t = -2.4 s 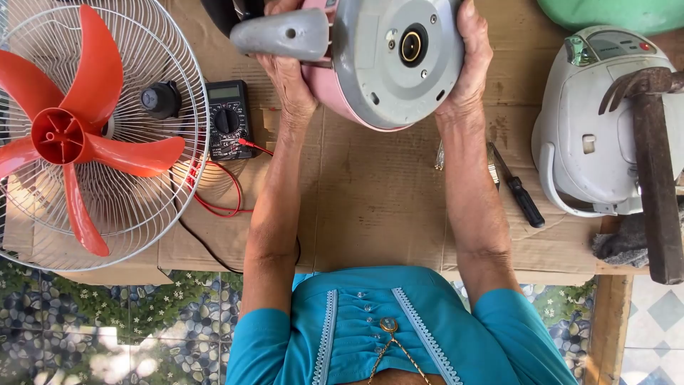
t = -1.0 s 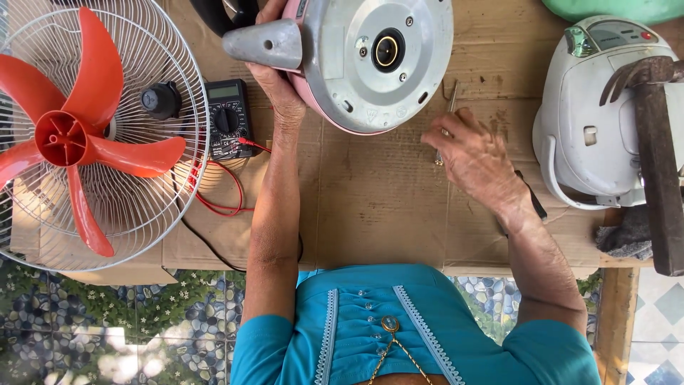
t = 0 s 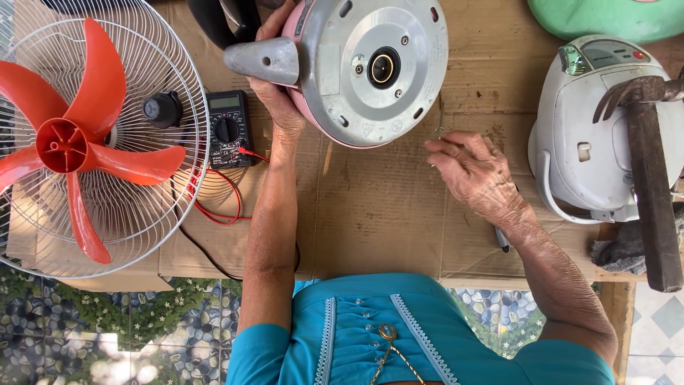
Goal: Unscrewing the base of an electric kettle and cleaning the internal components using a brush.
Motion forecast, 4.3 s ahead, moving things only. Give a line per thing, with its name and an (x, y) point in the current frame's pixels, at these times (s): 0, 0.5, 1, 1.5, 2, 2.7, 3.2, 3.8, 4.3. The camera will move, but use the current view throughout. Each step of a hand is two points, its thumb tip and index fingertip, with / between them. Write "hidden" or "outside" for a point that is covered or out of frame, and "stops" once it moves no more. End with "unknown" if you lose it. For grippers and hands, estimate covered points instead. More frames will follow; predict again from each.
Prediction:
clear-handled tester screwdriver: (439, 133) (563, 87) (470, 55) (458, 88) (459, 82) (427, 120) (416, 122) (438, 99) (453, 91)
small metal screw: (358, 68) (358, 68) (358, 68) (358, 68) (358, 68) (370, 89) (366, 83) (362, 86) (386, 66)
left hand: (251, 78)/(289, 4) (269, 61)/(296, 17) (269, 73)/(301, 18) (268, 80)/(294, 14) (264, 81)/(296, 13) (274, 73)/(295, 16) (266, 88)/(293, 16) (265, 86)/(292, 13) (263, 73)/(298, 7)
right hand: (442, 152)/(436, 160) (614, 94)/(600, 93) (517, 61)/(579, 51) (493, 92)/(539, 74) (500, 86)/(547, 60) (433, 140)/(457, 118) (419, 158)/(447, 121) (469, 115)/(484, 77) (450, 119)/(463, 86)

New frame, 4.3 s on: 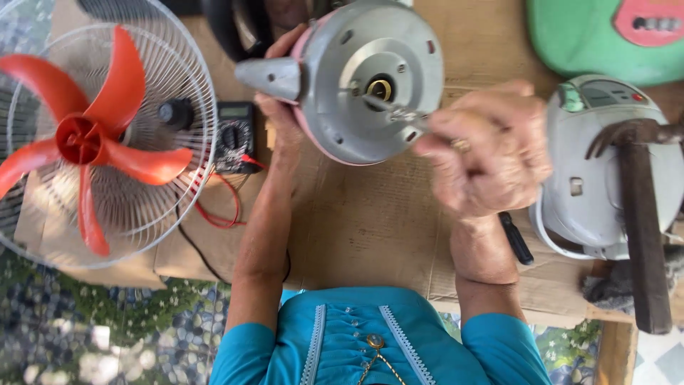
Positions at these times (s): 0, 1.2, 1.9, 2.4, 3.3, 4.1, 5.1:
pink and grey electric kettle: (366, 83) (371, 95) (373, 96) (374, 94) (371, 92) stops
clear-handled tester screwdriver: (408, 118) (423, 122) (438, 118) (446, 116) (437, 135) stops
small metal screw: (356, 92) (370, 108) (369, 110) (373, 105) (369, 104) stops
left hand: (261, 90)/(298, 31) (268, 93)/(306, 36) (284, 83)/(308, 36) (283, 82)/(309, 32) (283, 80)/(308, 36) (273, 101)/(304, 34) (269, 97)/(303, 36)
right hand: (421, 141)/(434, 111) (443, 148)/(445, 110) (455, 151)/(471, 80) (465, 117)/(513, 104) (457, 164)/(475, 132) (455, 159)/(472, 142) (459, 150)/(463, 134)

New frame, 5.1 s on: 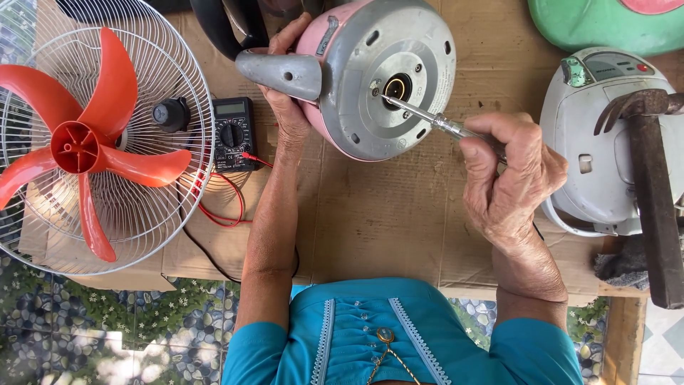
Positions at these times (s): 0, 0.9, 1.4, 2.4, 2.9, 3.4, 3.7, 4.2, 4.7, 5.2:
clear-handled tester screwdriver: (447, 126) (438, 120) (443, 112) (440, 133) (437, 138) (447, 125) (447, 125) (454, 125) hidden hidden
small metal screw: (376, 92) (368, 87) (379, 94) (385, 101) stops
left hand: (272, 90)/(304, 24) (282, 63)/(301, 21) (275, 95)/(303, 22) (286, 100)/(310, 28) (284, 101)/(309, 29) (284, 96)/(310, 28) (284, 99)/(309, 27) (288, 89)/(311, 26) (284, 99)/(311, 27) (286, 93)/(310, 27)
right hand: (473, 139)/(476, 122) (455, 131)/(462, 117) (477, 120)/(451, 125) (445, 134)/(515, 115) (440, 162)/(485, 154) (460, 141)/(491, 119) (480, 161)/(479, 122) (484, 135)/(490, 118) (424, 104)/(427, 103) (396, 95)/(404, 100)

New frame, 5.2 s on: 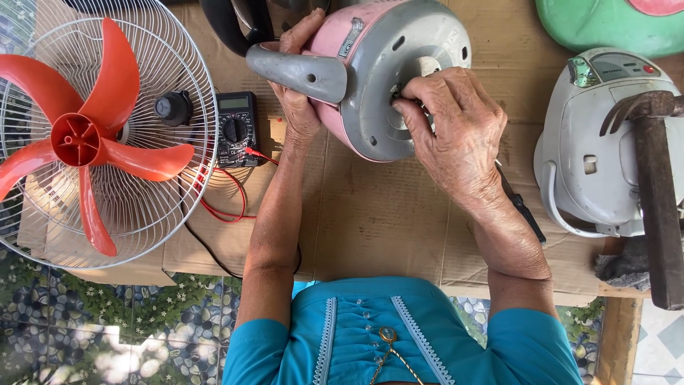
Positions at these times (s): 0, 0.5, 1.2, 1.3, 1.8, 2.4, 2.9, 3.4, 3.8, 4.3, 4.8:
clear-handled tester screwdriver: hidden hidden hidden hidden hidden hidden (472, 162) (444, 191) (443, 167) stops
small metal screw: (394, 96) (394, 93) hidden hidden hidden hidden hidden (488, 101) stops
left hand: (292, 86)/(316, 19) (297, 74)/(317, 18) (292, 77)/(316, 19) (293, 78)/(316, 17) (291, 87)/(318, 18) (292, 77)/(317, 17) (282, 78)/(315, 17) (275, 85)/(312, 16) (285, 71)/(313, 17) (289, 86)/(316, 17) (291, 71)/(316, 18)
right hand: (402, 89)/(411, 95) (391, 100)/(407, 105) (406, 114)/(412, 114) (427, 102)/(428, 109) (498, 88)/(494, 96) (473, 107)/(487, 102) (473, 112)/(465, 109) (433, 141)/(423, 131) (480, 88)/(476, 72) (376, 63)/outside (437, 42)/outside

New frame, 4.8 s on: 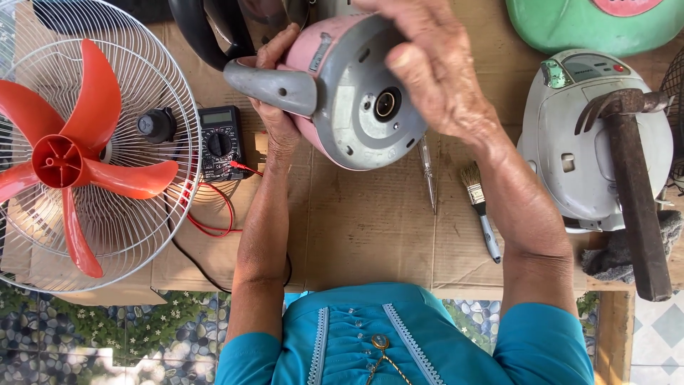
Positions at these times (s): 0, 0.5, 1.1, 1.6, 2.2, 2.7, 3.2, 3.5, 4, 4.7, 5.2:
pink and grey electric kettle: (360, 91) (354, 87) (351, 89) (349, 87) stops
black-handled paintbrush: (480, 210) (480, 210) (480, 210) (480, 210) (480, 210) (480, 210) (480, 210) (480, 210) (493, 204) (516, 208) (537, 135)
left hand: (267, 87)/(291, 34) (249, 102)/(284, 33) (248, 108)/(279, 36) (244, 100)/(277, 34) (243, 107)/(277, 33) (246, 100)/(277, 33) (245, 96)/(279, 32) (246, 110)/(278, 34) (239, 110)/(276, 33) stops
right hand: (401, 57)/(360, 4) (484, 95)/(488, 88) (422, 218)/(450, 215) (484, 203)/(497, 191) (491, 199)/(496, 201) (485, 195)/(498, 190) (524, 187)/(538, 182) (495, 209)/(509, 211) (485, 223)/(495, 212) (505, 222)/(513, 215) (517, 160)/(520, 142)

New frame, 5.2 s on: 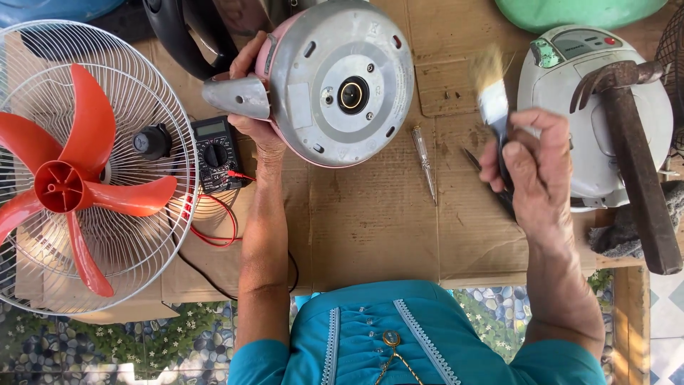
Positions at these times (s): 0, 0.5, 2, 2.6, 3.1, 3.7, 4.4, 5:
pink and grey electric kettle: (335, 84) (334, 85) (334, 85) (334, 83) (334, 86) (338, 88) (342, 88) (348, 90)
black-handled paintbrush: (499, 130) (517, 40) (350, 157) (428, 108) (437, 118) (426, 197) (443, 68) (502, 107)
left hand: (229, 117)/(259, 39) (231, 101)/(258, 40) (231, 119)/(258, 41) (230, 108)/(260, 39) (229, 116)/(256, 40) (234, 118)/(260, 41) (251, 87)/(265, 40) (257, 89)/(270, 39)
right hand: (511, 145)/(514, 126) (521, 118)/(553, 38) (375, 181)/(369, 165) (454, 119)/(456, 105) (467, 122)/(465, 113) (436, 191)/(433, 185) (457, 61)/(450, 47) (517, 70)/(514, 78)

